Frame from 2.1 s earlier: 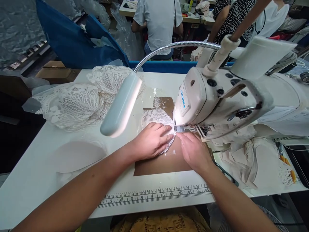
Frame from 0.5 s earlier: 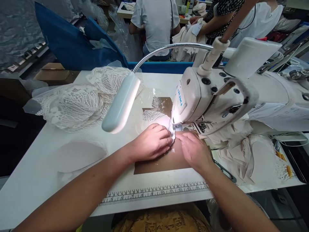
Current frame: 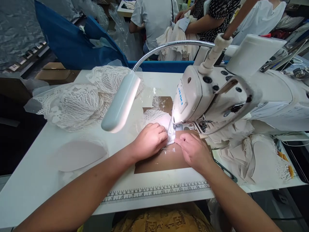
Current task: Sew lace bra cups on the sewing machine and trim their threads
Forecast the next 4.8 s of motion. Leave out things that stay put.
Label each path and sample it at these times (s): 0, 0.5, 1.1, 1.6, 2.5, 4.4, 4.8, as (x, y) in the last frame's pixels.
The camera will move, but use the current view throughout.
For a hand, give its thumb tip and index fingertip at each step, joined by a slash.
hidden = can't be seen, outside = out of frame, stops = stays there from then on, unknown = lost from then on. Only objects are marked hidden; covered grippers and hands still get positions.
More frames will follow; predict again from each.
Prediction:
white lace bra cup: (160, 128) (160, 127) (159, 127) (159, 124) (158, 123) (141, 112) (141, 112)
white lace bra cup: (78, 157) (78, 157) (78, 157) (78, 157) (78, 157) (126, 177) (161, 156)
left hand: (168, 139)/(164, 141) (170, 142)/(171, 142) (169, 142)/(173, 139) (169, 144)/(174, 138) (169, 142)/(173, 136) (126, 181)/(134, 151) (158, 151)/(163, 147)
right hand: (186, 144)/(175, 142) (186, 144)/(175, 144) (184, 143)/(174, 141) (184, 139)/(175, 132) (182, 140)/(173, 133) (184, 141)/(175, 140) (174, 160)/(176, 162)

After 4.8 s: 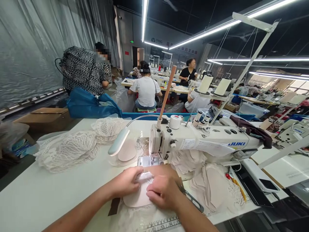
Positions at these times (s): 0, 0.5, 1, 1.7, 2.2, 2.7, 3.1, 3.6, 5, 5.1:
white lace bra cup: (139, 192) (139, 189) (143, 195) (145, 191) (144, 192) (142, 193) (143, 193) (142, 191) (136, 182) (136, 182)
left hand: (137, 185)/(142, 181) (140, 169)/(139, 171) (145, 179)/(147, 175) (144, 170)/(148, 170) (146, 170)/(148, 169) (147, 164)/(147, 167) (149, 176)/(150, 173) (147, 180)/(152, 167) (147, 181)/(151, 175) (147, 182)/(152, 175)
right hand: (150, 192)/(152, 196) (153, 188)/(157, 196) (153, 185)/(154, 188) (155, 178)/(154, 180) (155, 177)/(154, 180) (154, 176)/(151, 170) (154, 176)/(152, 169) (154, 177)/(152, 169) (161, 177)/(153, 175) (162, 177)/(153, 175)

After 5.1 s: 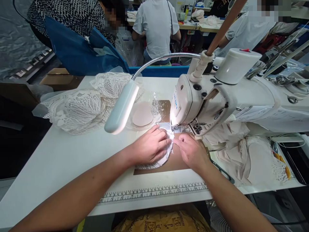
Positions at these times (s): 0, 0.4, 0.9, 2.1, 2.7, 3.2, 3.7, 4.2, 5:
white lace bra cup: (155, 148) (156, 147) (156, 146) (155, 145) (157, 145) (157, 142) (157, 140) (157, 140) (157, 135)
left hand: (167, 150)/(173, 143) (168, 150)/(173, 143) (168, 147)/(171, 139) (166, 146)/(174, 140) (168, 143)/(174, 136) (164, 140)/(174, 138) (163, 139)/(172, 140) (161, 139)/(170, 140) (165, 138)/(171, 132)
right hand: (184, 145)/(173, 141) (181, 144)/(172, 141) (180, 142)/(172, 136) (181, 144)/(172, 140) (180, 141)/(173, 135) (182, 143)/(173, 139) (182, 143)/(172, 138) (181, 143)/(172, 136) (181, 141)/(172, 135)

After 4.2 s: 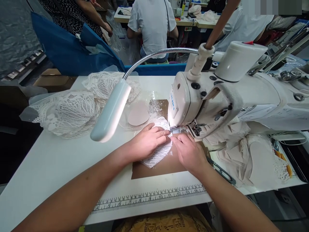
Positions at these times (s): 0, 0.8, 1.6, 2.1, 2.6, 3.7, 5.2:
white lace bra cup: (155, 142) (155, 137) (154, 134) (154, 134) (154, 136) (155, 133) (156, 133)
left hand: (159, 141)/(168, 141) (163, 139)/(169, 133) (162, 143)/(156, 148) (163, 146)/(165, 143) (162, 150)/(156, 156) (165, 147)/(170, 136) (164, 152)/(170, 150)
right hand: (180, 144)/(171, 137) (180, 142)/(170, 136) (183, 143)/(173, 139) (183, 149)/(170, 144) (184, 149)/(171, 145) (183, 144)/(172, 137) (183, 152)/(170, 150)

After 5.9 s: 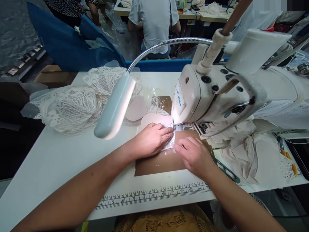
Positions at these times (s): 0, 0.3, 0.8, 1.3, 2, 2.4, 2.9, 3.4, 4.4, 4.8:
white lace bra cup: (158, 129) (158, 128) (155, 123) (154, 122) (156, 133) (149, 137) (154, 140) (153, 137) (153, 127) (153, 123)
left hand: (168, 141)/(174, 134) (168, 140)/(174, 133) (166, 135)/(172, 130) (167, 137)/(169, 126) (164, 138)/(153, 144) (162, 134)/(151, 141) (161, 154)/(162, 149) (169, 147)/(173, 143) (163, 135)/(170, 129) (160, 130)/(167, 125)
right hand: (184, 149)/(175, 149) (187, 146)/(175, 143) (187, 141)/(174, 133) (185, 141)/(175, 135) (182, 144)/(178, 134) (165, 141)/(167, 136) (185, 168)/(177, 164) (191, 160)/(178, 155) (186, 145)/(175, 137) (184, 143)/(174, 132)

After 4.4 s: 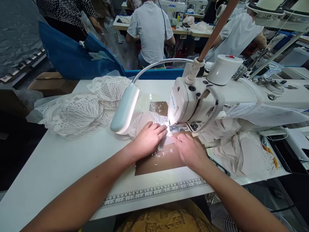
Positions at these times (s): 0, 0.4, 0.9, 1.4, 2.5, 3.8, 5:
white lace bra cup: (152, 130) (151, 126) (151, 124) (149, 144) (161, 165) (168, 160) (167, 172)
dark thread snips: (220, 167) (220, 167) hidden hidden (185, 143) (184, 144) (176, 150)
left hand: (161, 136)/(167, 131) (158, 132)/(164, 127) (160, 134)/(161, 126) (159, 153)/(163, 158) (163, 152)/(163, 149) (143, 148)/(147, 134) (166, 151)/(169, 147)
right hand: (182, 145)/(172, 139) (180, 143)/(170, 134) (201, 156)/(192, 147) (214, 159)/(201, 150) (178, 147)/(174, 140) (179, 146)/(177, 145) (174, 151)/(171, 141)

